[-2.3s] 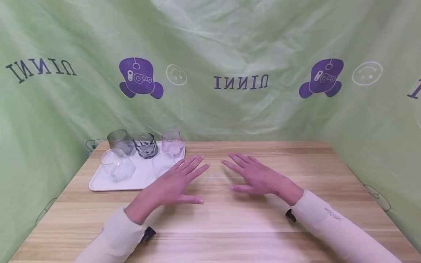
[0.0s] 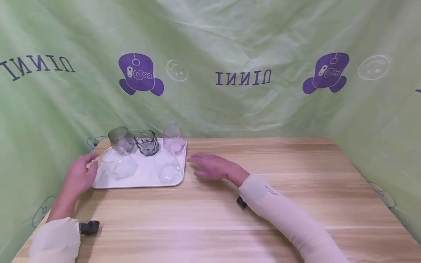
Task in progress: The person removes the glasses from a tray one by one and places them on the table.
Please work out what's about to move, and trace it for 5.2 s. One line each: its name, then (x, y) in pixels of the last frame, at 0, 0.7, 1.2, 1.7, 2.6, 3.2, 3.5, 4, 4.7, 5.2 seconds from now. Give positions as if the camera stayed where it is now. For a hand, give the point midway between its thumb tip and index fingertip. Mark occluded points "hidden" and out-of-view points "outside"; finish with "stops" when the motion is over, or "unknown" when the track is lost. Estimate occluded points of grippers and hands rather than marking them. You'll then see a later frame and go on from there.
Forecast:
white rectangular tray: (141, 164) (141, 164) (142, 164) (141, 164) (151, 166) (171, 165) (181, 163) (191, 163) stops
clear faceted glass: (166, 166) (167, 165) (167, 165) (167, 166) (177, 167) (198, 166) (208, 166) (220, 165) stops
pink tinted glass: (174, 140) (174, 139) (174, 139) (174, 140) (181, 142) (200, 141) (209, 141) (220, 140) stops
clear faceted glass: (119, 162) (119, 162) (120, 161) (119, 163) (128, 163) (148, 163) (160, 161) (171, 160) stops
smoky gray glass: (122, 139) (122, 138) (122, 138) (122, 139) (130, 141) (149, 140) (158, 139) (169, 138) stops
dark textured glass: (147, 142) (147, 143) (147, 143) (147, 143) (155, 144) (173, 143) (183, 143) (193, 142) stops
left hand: (95, 157) (99, 166) (96, 168) (97, 168) (106, 170) (129, 171) (140, 169) (152, 168) (154, 167) (155, 171)
right hand: (190, 166) (186, 167) (185, 168) (186, 169) (195, 171) (213, 176) (220, 175) (231, 172) (233, 171) (232, 164)

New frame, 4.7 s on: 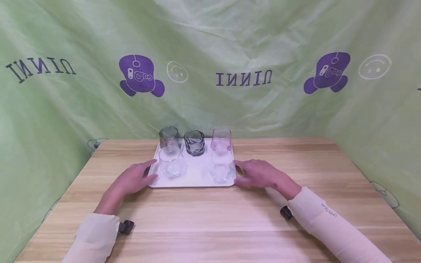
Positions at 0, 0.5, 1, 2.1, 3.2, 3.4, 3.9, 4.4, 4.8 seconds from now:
clear faceted glass: (222, 167) (222, 166) (222, 166) (222, 166) (221, 166) (222, 166) (227, 163) (244, 159) (262, 157)
right hand: (234, 173) (234, 165) (229, 163) (222, 161) (219, 163) (220, 162) (227, 158) (243, 154) (263, 153)

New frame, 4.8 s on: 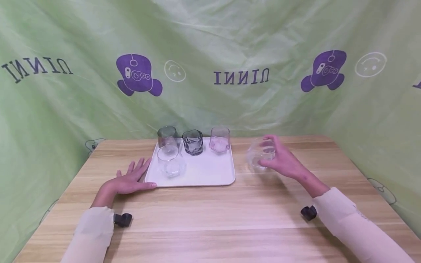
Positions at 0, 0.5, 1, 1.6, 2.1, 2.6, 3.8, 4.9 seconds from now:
clear faceted glass: (261, 156) (287, 151) (306, 147) (312, 144) stops
right hand: (261, 151) (289, 146) (307, 140) (315, 136) (317, 137) (317, 138) (317, 136) (273, 130)

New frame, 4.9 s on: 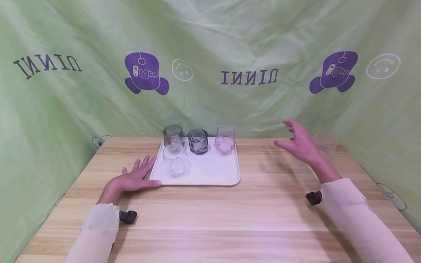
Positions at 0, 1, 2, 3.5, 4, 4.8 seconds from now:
pink tinted glass: (225, 140) (225, 140) (225, 140) (225, 139) (229, 138) (252, 140)
right hand: (280, 132) (239, 138) (227, 138) (224, 136) (229, 134) (253, 137)

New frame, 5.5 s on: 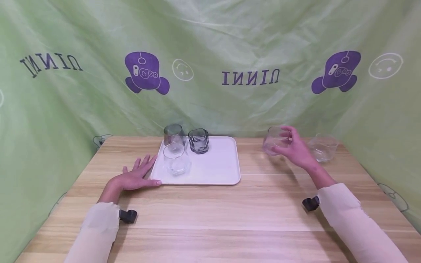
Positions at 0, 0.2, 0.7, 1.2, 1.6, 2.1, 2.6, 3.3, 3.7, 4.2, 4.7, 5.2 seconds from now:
pink tinted glass: (276, 141) (281, 144) (288, 146) (290, 147) stops
right hand: (278, 138) (283, 140) (291, 142) (294, 142) (295, 144) (296, 143) (295, 143) (299, 137) (292, 133) (262, 140) (228, 149) (206, 152)

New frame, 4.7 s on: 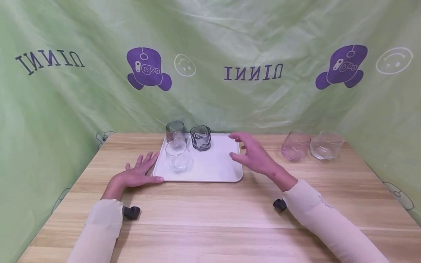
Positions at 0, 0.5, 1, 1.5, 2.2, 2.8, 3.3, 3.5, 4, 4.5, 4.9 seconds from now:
clear faceted glass: (179, 156) (179, 156) (179, 156) (179, 156) (179, 156) (179, 156) (179, 156) (179, 156) (178, 157) (182, 153) (189, 153)
right hand: (230, 146) (208, 149) (190, 151) (181, 154) (177, 153) (177, 154) (176, 153) (175, 154) (176, 155) (181, 151) (187, 151)

